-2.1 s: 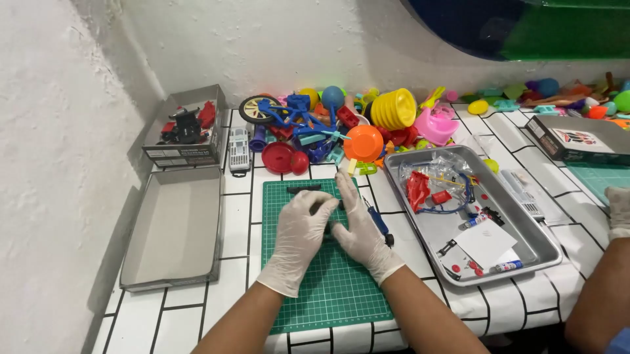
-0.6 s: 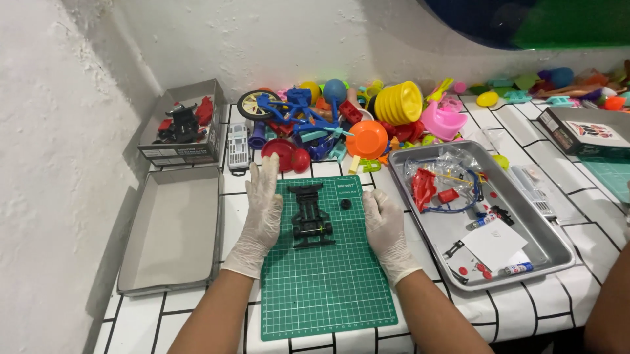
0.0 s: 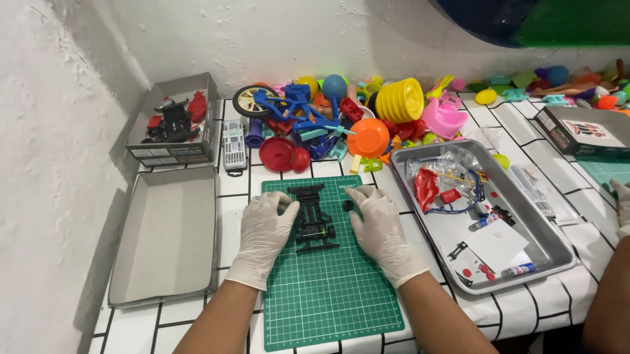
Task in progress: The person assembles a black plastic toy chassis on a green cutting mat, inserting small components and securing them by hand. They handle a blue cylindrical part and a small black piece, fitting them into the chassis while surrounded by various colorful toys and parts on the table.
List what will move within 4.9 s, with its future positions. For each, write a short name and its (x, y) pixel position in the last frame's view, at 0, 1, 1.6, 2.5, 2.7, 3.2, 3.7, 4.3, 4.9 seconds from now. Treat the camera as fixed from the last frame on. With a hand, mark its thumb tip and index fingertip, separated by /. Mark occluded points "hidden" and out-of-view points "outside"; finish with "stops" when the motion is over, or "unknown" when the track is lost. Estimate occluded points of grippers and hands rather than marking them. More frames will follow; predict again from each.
small black wheel: (348, 206) (348, 206) (348, 206) (348, 206) (348, 206) (348, 206) (331, 199) (309, 191) (313, 194)
thin metal axle: hidden hidden hidden hidden hidden (473, 182) (401, 191) (322, 200) (322, 201)
left hand: (300, 204)/(291, 207) (307, 201)/(305, 185) (310, 202)/(307, 187) (311, 200)/(309, 187) (311, 200)/(309, 187) (334, 213)/(334, 199) (352, 220)/(357, 211) (312, 197)/(313, 177) (314, 201)/(317, 182)
right hand: (353, 215)/(345, 193) (496, 222)/(487, 218) (465, 254)/(459, 244) (494, 182)/(499, 183) (489, 187)/(500, 185) (474, 191)/(476, 188) (371, 171)/(371, 159) (324, 205)/(321, 203) (330, 205)/(326, 206)

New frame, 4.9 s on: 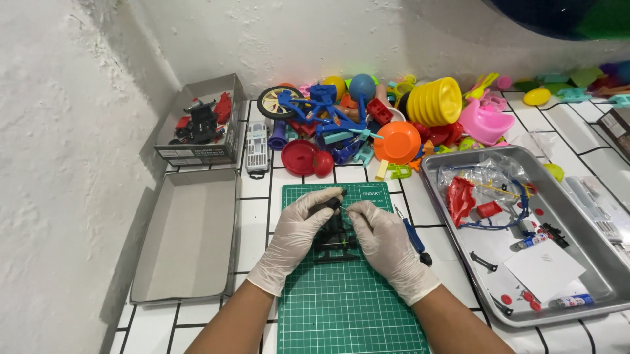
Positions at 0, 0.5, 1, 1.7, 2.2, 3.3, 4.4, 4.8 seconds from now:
small black wheel: (334, 204) (334, 206) (335, 211) (329, 200) (370, 234) hidden (383, 253) (286, 205)
thin metal axle: (345, 208) (344, 210) (344, 215) (339, 204) (372, 220) hidden hidden hidden
left hand: (336, 209)/(340, 189) (337, 211)/(340, 191) (344, 219)/(344, 201) (334, 205)/(332, 187) (377, 236)/(379, 221) (390, 269)/(388, 270) (381, 250)/(383, 250) (293, 200)/(292, 204)
right hand: (354, 214)/(349, 214) (353, 214)/(346, 215) (354, 217)/(345, 217) (349, 223)/(348, 201) (378, 215)/(376, 214) (397, 264)/(392, 261) (435, 249)/(431, 223) (409, 273)/(410, 258)

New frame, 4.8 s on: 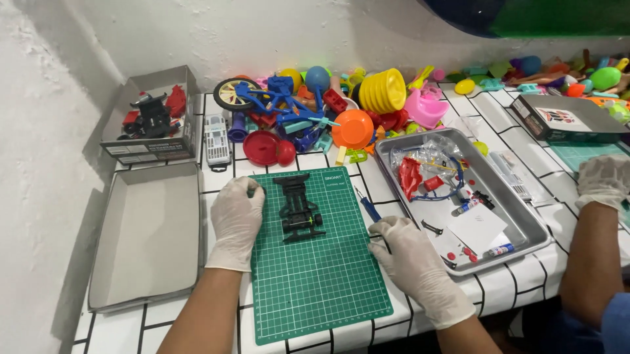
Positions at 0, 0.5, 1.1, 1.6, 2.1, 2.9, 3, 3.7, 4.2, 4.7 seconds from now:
small black wheel: (251, 193) (259, 197) hidden hidden hidden hidden hidden (344, 244) (339, 239) (341, 237)
thin metal axle: hidden hidden hidden hidden (355, 232) hidden hidden (354, 236) (351, 225) (354, 218)
white-backed sticker sheet: (477, 227) (477, 227) (477, 227) (477, 227) (477, 227) (477, 227) (477, 225) (527, 219) (514, 179) (441, 174)
left hand: (258, 188)/(257, 192) (268, 194)/(267, 196) (343, 234)/(338, 234) (341, 230)/(334, 222) (346, 226)/(341, 207) (371, 270)/(375, 245) (368, 264)/(369, 247) (355, 253)/(354, 240) (350, 244)/(351, 235) (351, 243)/(351, 231)
right hand: (371, 244)/(371, 231) (471, 234)/(465, 225) (446, 259)/(445, 253) (475, 220)/(468, 208) (491, 200)/(487, 193) (478, 213)/(486, 206) (464, 223)/(499, 212) (542, 198)/(541, 196) (529, 176)/(533, 174) (446, 186)/(447, 176)

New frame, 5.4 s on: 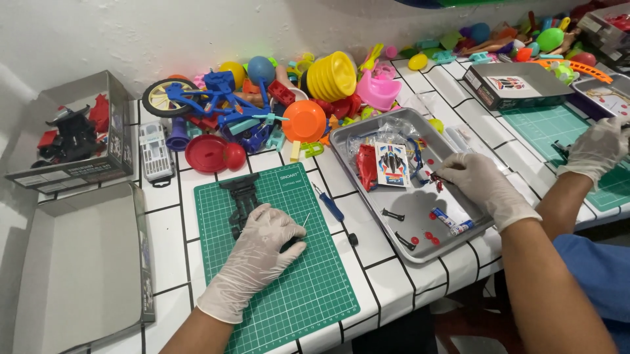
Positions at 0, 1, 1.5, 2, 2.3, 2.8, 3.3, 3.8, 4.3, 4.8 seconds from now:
thin metal axle: (305, 220) (287, 230) (287, 230) (287, 230) (287, 230) hidden hidden hidden hidden hidden
left hand: (305, 244)/(303, 238) (252, 200)/(249, 204) (255, 204)/(260, 210) (233, 201)/(222, 207) (244, 205)/(231, 211) (234, 198)/(230, 197) (232, 187)/(233, 181) (232, 189)/(233, 188) stops
right hand: (439, 172)/(437, 176) (256, 193)/(253, 188) (251, 210)/(247, 201) (264, 205)/(260, 200) (267, 205)/(262, 201) (265, 208)/(258, 206) (263, 206)/(259, 207) (256, 208)/(255, 209) (254, 208)/(256, 208) (249, 211)/(255, 212)

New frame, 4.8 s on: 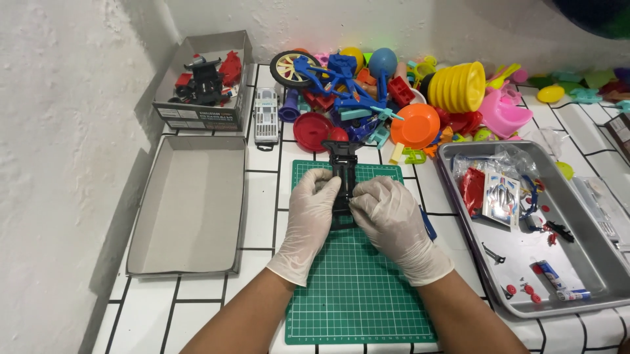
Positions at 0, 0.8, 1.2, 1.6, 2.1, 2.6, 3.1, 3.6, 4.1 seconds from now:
black toy car chassis: (344, 184) (346, 178) (355, 177) (358, 175) (356, 175) (356, 173) (367, 174) stops
left hand: (339, 178)/(337, 175) (338, 176)/(336, 173) (341, 176)/(339, 172) (341, 175)/(339, 171) (337, 172)/(335, 168) (336, 167)/(334, 162) (345, 175)/(351, 167) (335, 174)/(338, 163) (326, 171)/(332, 158)
right hand: (351, 202)/(355, 205) (349, 206)/(349, 205) (350, 204)/(353, 191) (349, 207)/(350, 187) (355, 198)/(359, 176) (350, 219)/(353, 171) (352, 214)/(355, 175) (374, 191)/(378, 165) (564, 208)/(577, 185)

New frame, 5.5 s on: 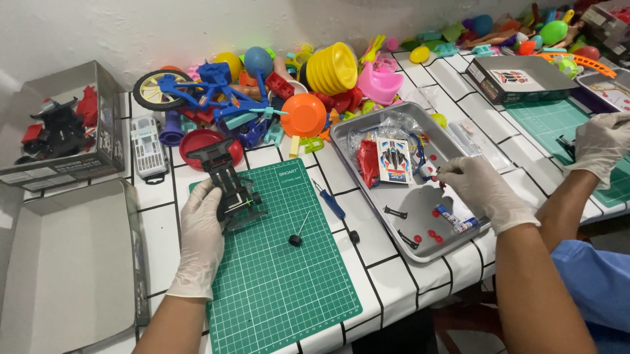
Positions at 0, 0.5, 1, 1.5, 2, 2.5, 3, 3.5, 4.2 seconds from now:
right hand: (442, 179)/(436, 180) (392, 182)/(386, 186) (265, 188)/(262, 183) (246, 199)/(244, 198) (245, 202)/(244, 199) (243, 201)/(245, 196) (245, 206)/(244, 202) (245, 205)/(239, 195) (246, 203)/(240, 197)

